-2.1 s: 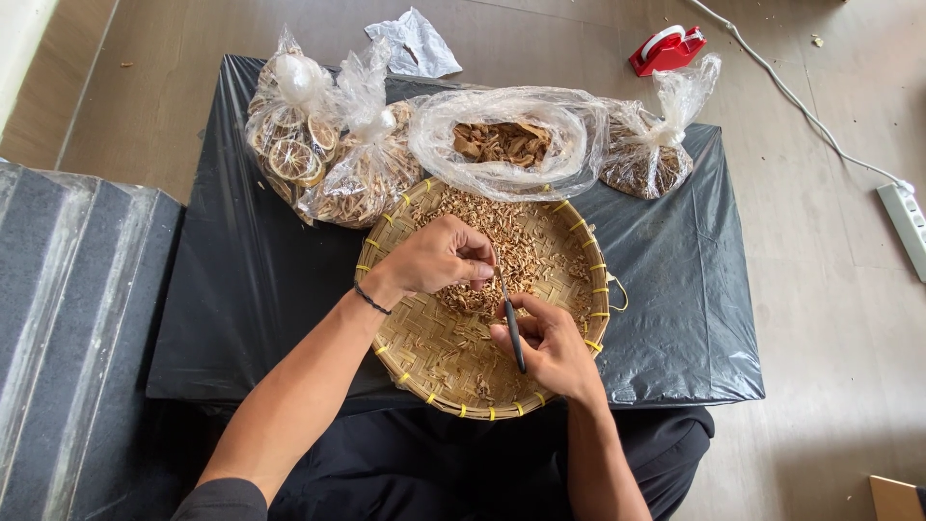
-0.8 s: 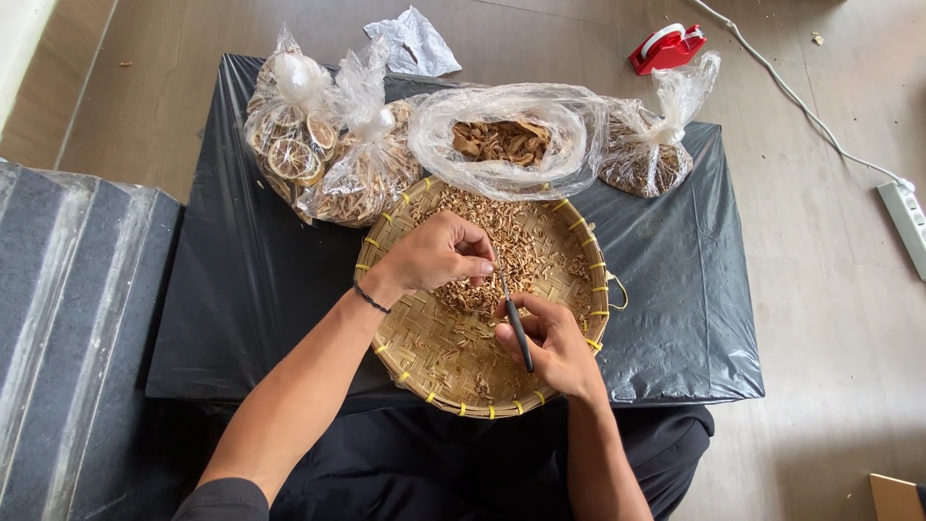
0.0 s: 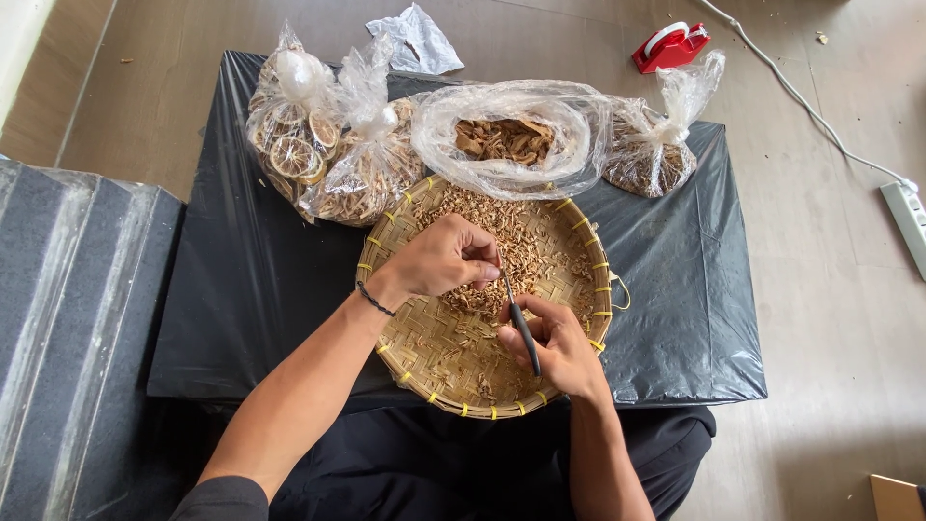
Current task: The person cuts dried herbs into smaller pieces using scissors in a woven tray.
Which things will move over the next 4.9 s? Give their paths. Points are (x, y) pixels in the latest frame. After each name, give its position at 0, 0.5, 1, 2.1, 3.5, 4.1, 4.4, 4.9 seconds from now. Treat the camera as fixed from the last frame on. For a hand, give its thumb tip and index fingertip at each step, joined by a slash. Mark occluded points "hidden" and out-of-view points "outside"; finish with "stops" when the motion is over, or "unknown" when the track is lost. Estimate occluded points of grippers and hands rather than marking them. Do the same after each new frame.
dried herb piece: (501, 272) (499, 263) (499, 269) (500, 268) (504, 254) stops
left hand: (498, 272)/(495, 282) (497, 265)/(494, 275) (498, 273)/(495, 278) (497, 275)/(493, 277) (501, 252)/(503, 256) (497, 256)/(500, 265) stops
right hand: (497, 331)/(495, 323) (497, 333)/(490, 322) (498, 331)/(491, 318) (495, 336)/(495, 319) (499, 326)/(499, 309) stops

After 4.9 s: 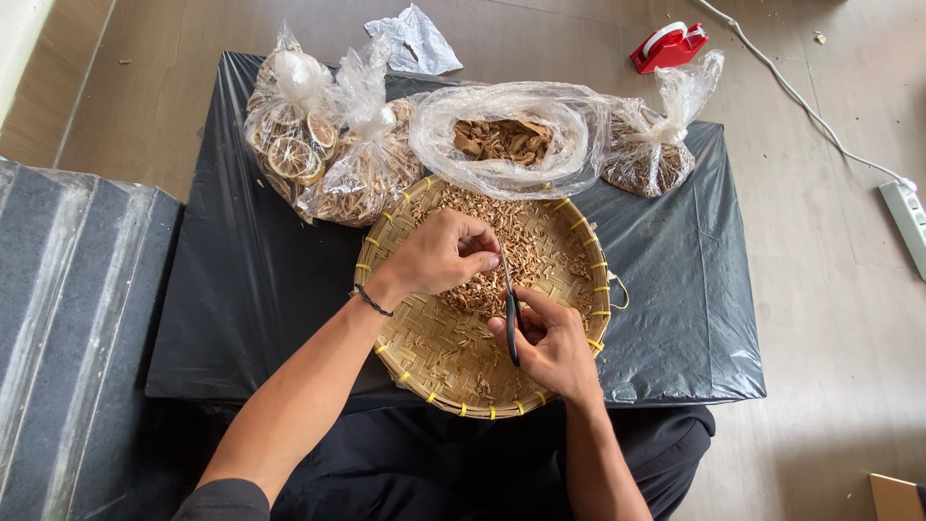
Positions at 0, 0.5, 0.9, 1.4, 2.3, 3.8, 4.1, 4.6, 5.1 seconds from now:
left hand: (493, 258)/(500, 265) (494, 262)/(497, 273) (491, 263)/(490, 275) (491, 263)/(488, 276) (487, 271)/(479, 282) (491, 280)/(489, 284) (491, 268)/(493, 276) (496, 259)/(503, 266) (493, 262)/(499, 265)

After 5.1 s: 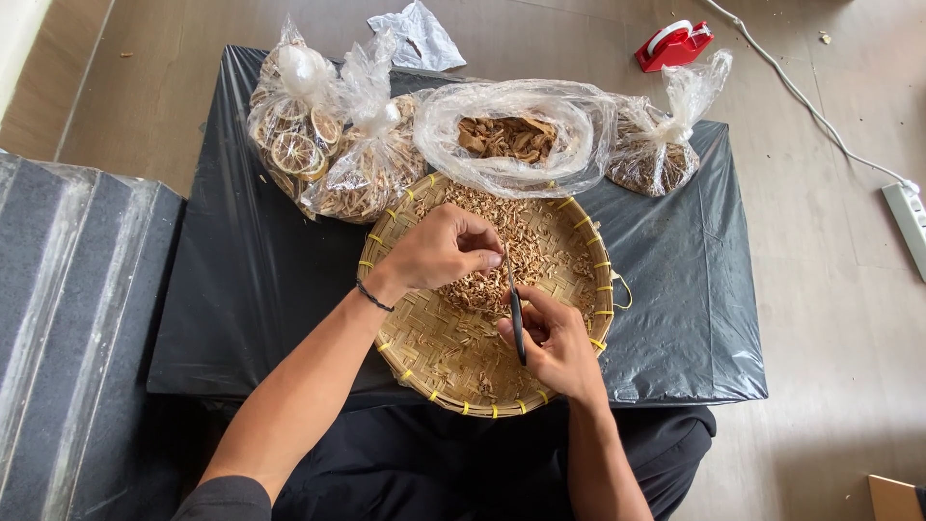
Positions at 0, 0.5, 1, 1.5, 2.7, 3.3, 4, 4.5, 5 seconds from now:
left hand: (497, 260)/(503, 263) (496, 256)/(500, 271) (499, 254)/(494, 273) (501, 253)/(497, 270) (501, 257)/(495, 275) (479, 242)/(486, 248) (476, 122)/(491, 101) (483, 117)/(490, 105) (485, 125)/(480, 110)

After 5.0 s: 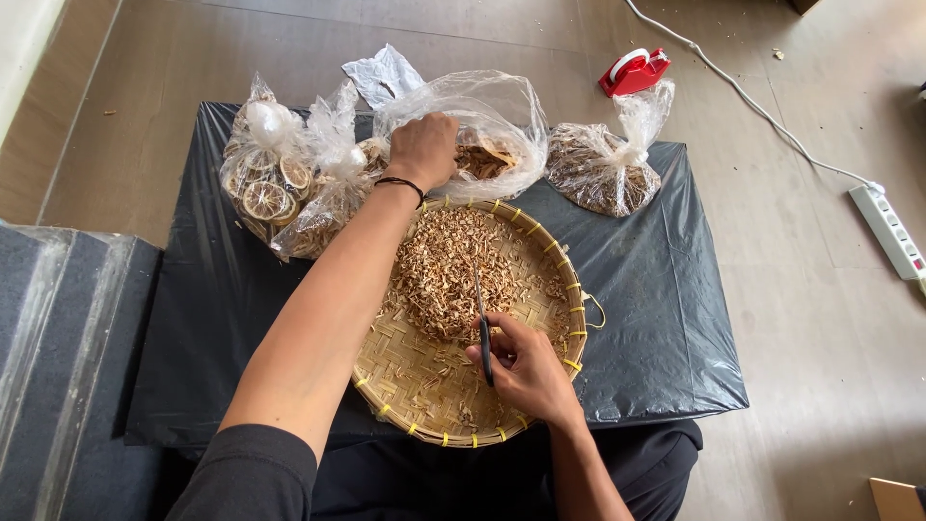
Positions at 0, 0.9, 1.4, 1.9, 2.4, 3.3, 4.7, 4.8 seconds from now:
dried herb piece: hidden (464, 203) (449, 291) (453, 297) stops
left hand: (453, 159)/(448, 146) (457, 199)/(462, 203) (448, 289)/(452, 282) (450, 294)/(458, 287) (450, 295)/(458, 287) (444, 294)/(453, 293) (447, 299)/(450, 304) (448, 298)/(451, 304)

